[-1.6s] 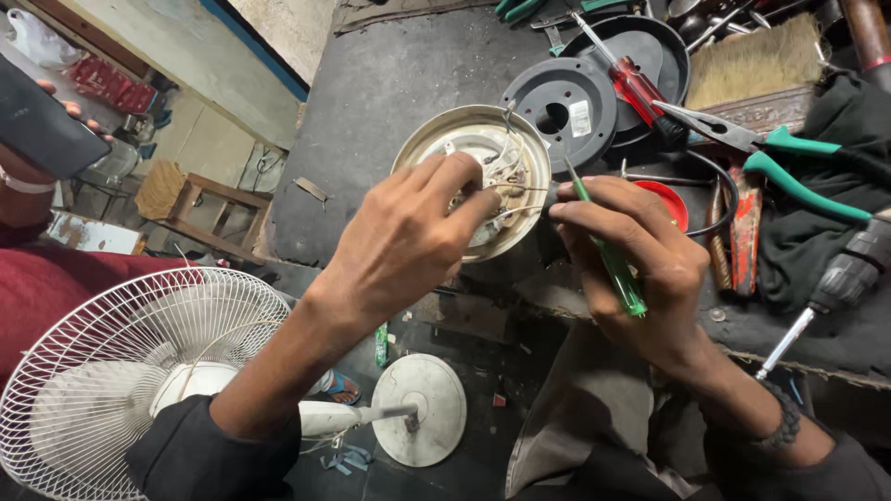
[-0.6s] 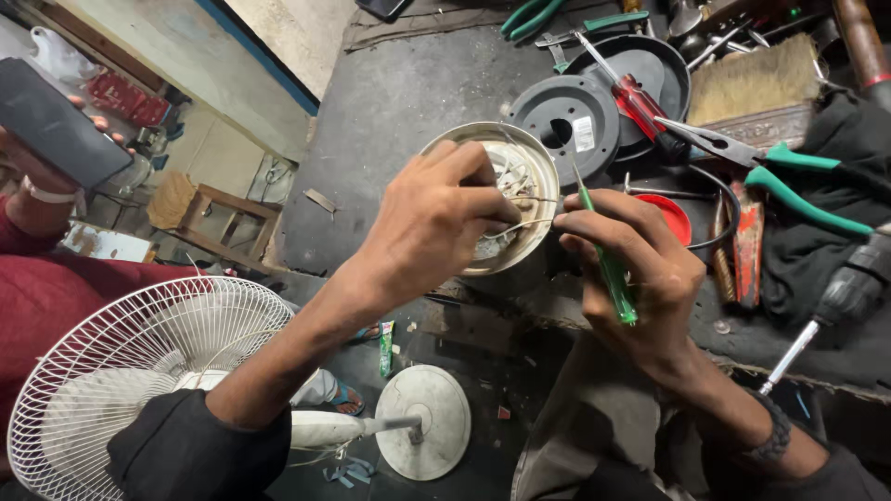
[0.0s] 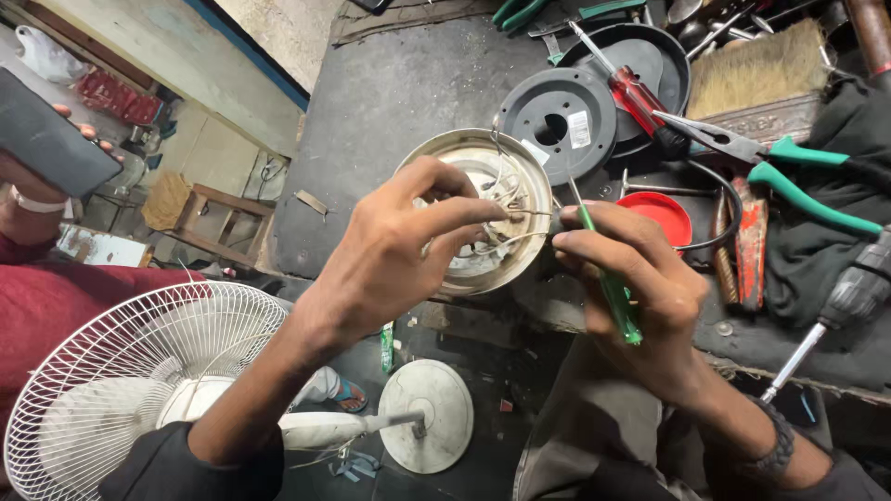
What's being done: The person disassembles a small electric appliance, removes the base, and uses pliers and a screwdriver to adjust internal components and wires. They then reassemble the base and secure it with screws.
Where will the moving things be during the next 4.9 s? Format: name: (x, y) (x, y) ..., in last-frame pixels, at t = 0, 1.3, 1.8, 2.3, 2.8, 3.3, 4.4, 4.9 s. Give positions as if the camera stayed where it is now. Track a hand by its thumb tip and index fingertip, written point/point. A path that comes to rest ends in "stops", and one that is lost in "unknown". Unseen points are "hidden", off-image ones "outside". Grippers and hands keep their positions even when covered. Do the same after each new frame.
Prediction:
steel electric kettle with black handle: (473, 212) (453, 209) (470, 208) (469, 208) (461, 210) (456, 211) stops
slim green tester screwdriver: (606, 267) (828, 213) (635, 153) (531, 158) (598, 160) (552, 136) (657, 241) (657, 241)
left hand: (474, 236)/(502, 210) (444, 254)/(415, 217) (554, 265)/(491, 188) (544, 260)/(500, 214) (529, 255)/(501, 213) (513, 246)/(500, 215) (466, 190)/(471, 175) (470, 195)/(477, 182)
right hand: (577, 256)/(569, 236) (762, 236)/(789, 164) (596, 216)/(564, 150) (547, 237)/(513, 183) (575, 202)/(550, 174) (560, 176)/(524, 154) (607, 171)/(556, 142) (573, 189)/(549, 133)

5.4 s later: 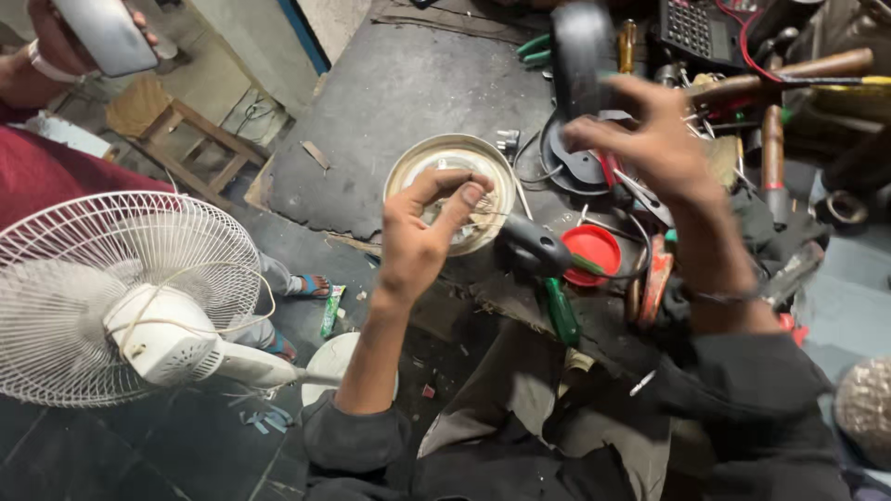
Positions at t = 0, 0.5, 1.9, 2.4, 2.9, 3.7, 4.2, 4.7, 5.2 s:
steel electric kettle with black handle: (451, 198) (452, 197) (443, 196) (441, 192) (447, 193) (448, 195) (447, 212) (455, 216) (450, 231)
round black base cover with stickers: (582, 67) (533, 132) (508, 173) (487, 183) (478, 191) (479, 176) (480, 187) (462, 183) (440, 163)
left hand: (476, 193)/(480, 180) (500, 209)/(501, 192) (506, 231)/(513, 224) (504, 219)/(498, 202) (491, 221)/(479, 195) (499, 217)/(481, 196) (430, 209)/(425, 187) (362, 213)/(356, 156) (455, 253)/(397, 170)
right hand: (578, 129)/(586, 94) (605, 208)/(562, 161) (556, 248)/(528, 178) (537, 264)/(503, 186) (522, 262)/(496, 184) (525, 254)/(497, 183) (538, 269)/(501, 182) (521, 270)/(475, 209) (504, 223)/(484, 150)

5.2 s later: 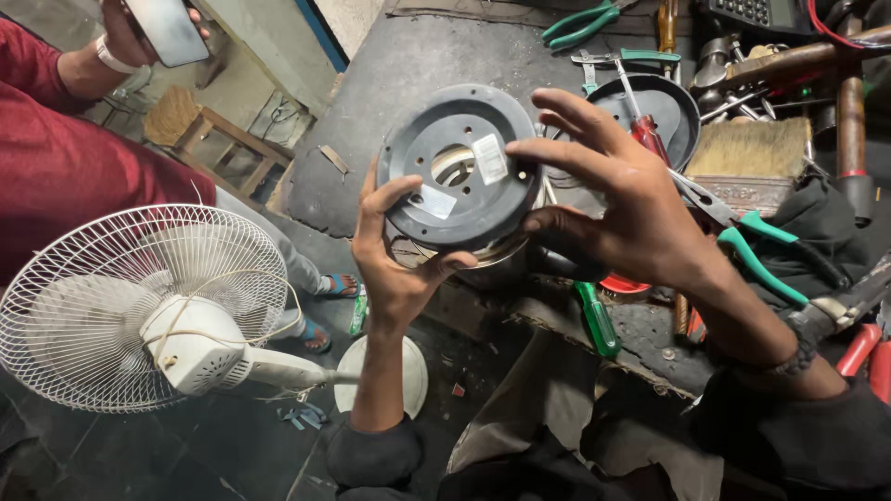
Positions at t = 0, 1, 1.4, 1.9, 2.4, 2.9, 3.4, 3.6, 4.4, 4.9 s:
steel electric kettle with black handle: (473, 244) (476, 230) (475, 227) (496, 255) (487, 262) (491, 270) (507, 272) (507, 271) (493, 259) (488, 259)
round black base cover with stickers: (461, 167) (470, 192) (470, 194) (496, 257) (499, 288) (502, 301) (521, 309) stops
left hand: (479, 267)/(414, 177) (491, 277)/(435, 222) (499, 279)/(439, 228) (526, 332)/(456, 288) (523, 348)/(463, 324) (504, 384)/(449, 318) (497, 313)/(463, 249) (501, 318)/(465, 253) (553, 379)/(481, 309) (530, 360)/(496, 336)
right hand: (534, 231)/(509, 153) (577, 212)/(521, 136) (524, 204)/(523, 126) (542, 210)/(533, 172) (530, 253)/(498, 197) (537, 280)/(508, 206) (560, 276)/(520, 213) (550, 275)/(512, 213) (534, 257)/(516, 215) (525, 266)/(503, 224)

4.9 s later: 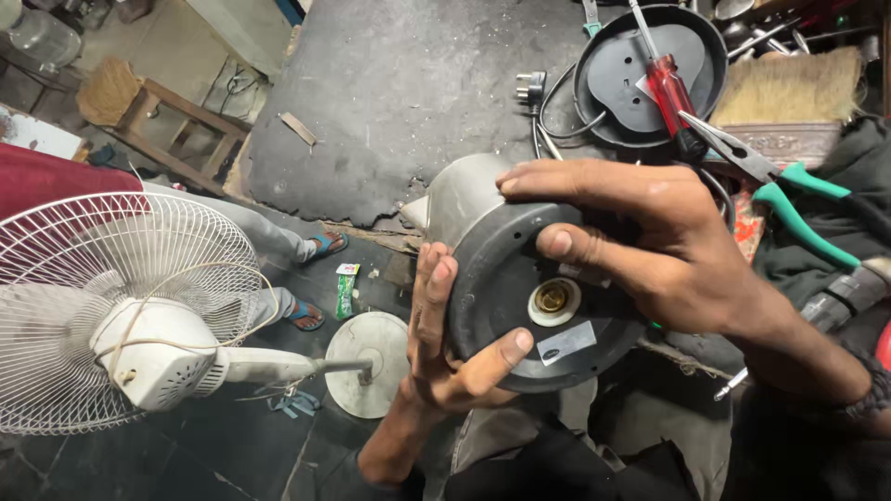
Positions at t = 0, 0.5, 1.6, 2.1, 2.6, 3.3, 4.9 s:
steel electric kettle with black handle: (501, 237) (461, 252) (483, 233) (516, 246) (514, 244) (512, 243) (527, 250)
round black base cover with stickers: (548, 296) (458, 258) (477, 238) (539, 289) (535, 286) (536, 291) (545, 285)
left hand: (550, 349)/(515, 329) (506, 314)/(417, 300) (531, 297)/(441, 275) (563, 338)/(507, 334) (551, 373)/(505, 328) (551, 349)/(504, 329) (554, 347)/(517, 325)
right hand: (554, 244)/(522, 191) (552, 193)/(525, 118) (596, 313)/(611, 293) (615, 323)/(621, 298) (589, 318)/(601, 287) (625, 334)/(633, 311) unknown

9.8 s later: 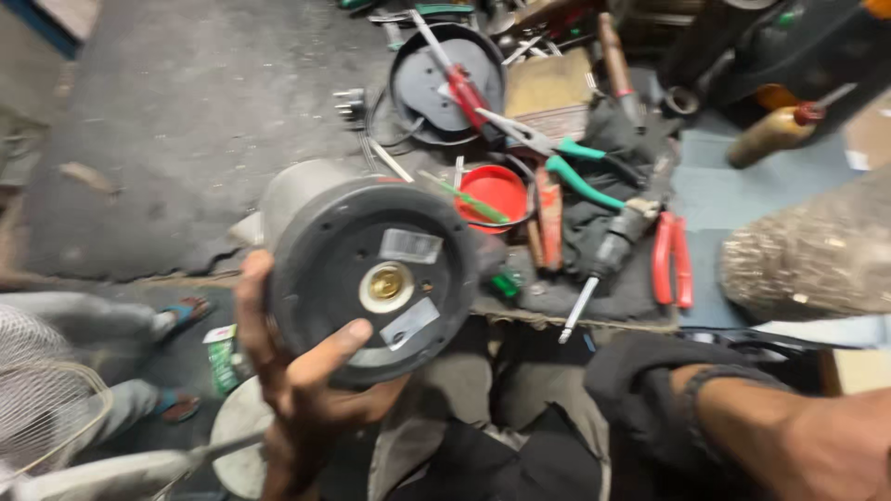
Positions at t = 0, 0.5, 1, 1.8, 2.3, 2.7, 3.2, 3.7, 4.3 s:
steel electric kettle with black handle: (348, 248) (349, 251) (354, 244) (361, 239) (294, 197) stops
round black base cover with stickers: (377, 283) (371, 285) (377, 281) (367, 239) (269, 155) stops
slim green tester screwdriver: (471, 202) (471, 202) (471, 202) (479, 204) (482, 154) (454, 62) (302, 61) (279, 64) (270, 53)
small metal screw: (427, 285) (424, 291) (423, 289) (408, 248) (292, 150) (292, 150) (292, 150) (292, 150) hidden
left hand: (412, 338)/(358, 327) (408, 345)/(344, 330) (414, 348)/(351, 327) (411, 312)/(333, 275) (332, 244)/(225, 187) (340, 213)/(278, 127) (353, 217)/(284, 128) stops
right hand: (888, 407)/outside outside (803, 379)/(813, 304) (494, 217)/(498, 196) (498, 169)/(507, 151) (497, 69)/(501, 39) (307, 41)/(298, 45) (282, 43)/(271, 54) (261, 99)/(295, 54)

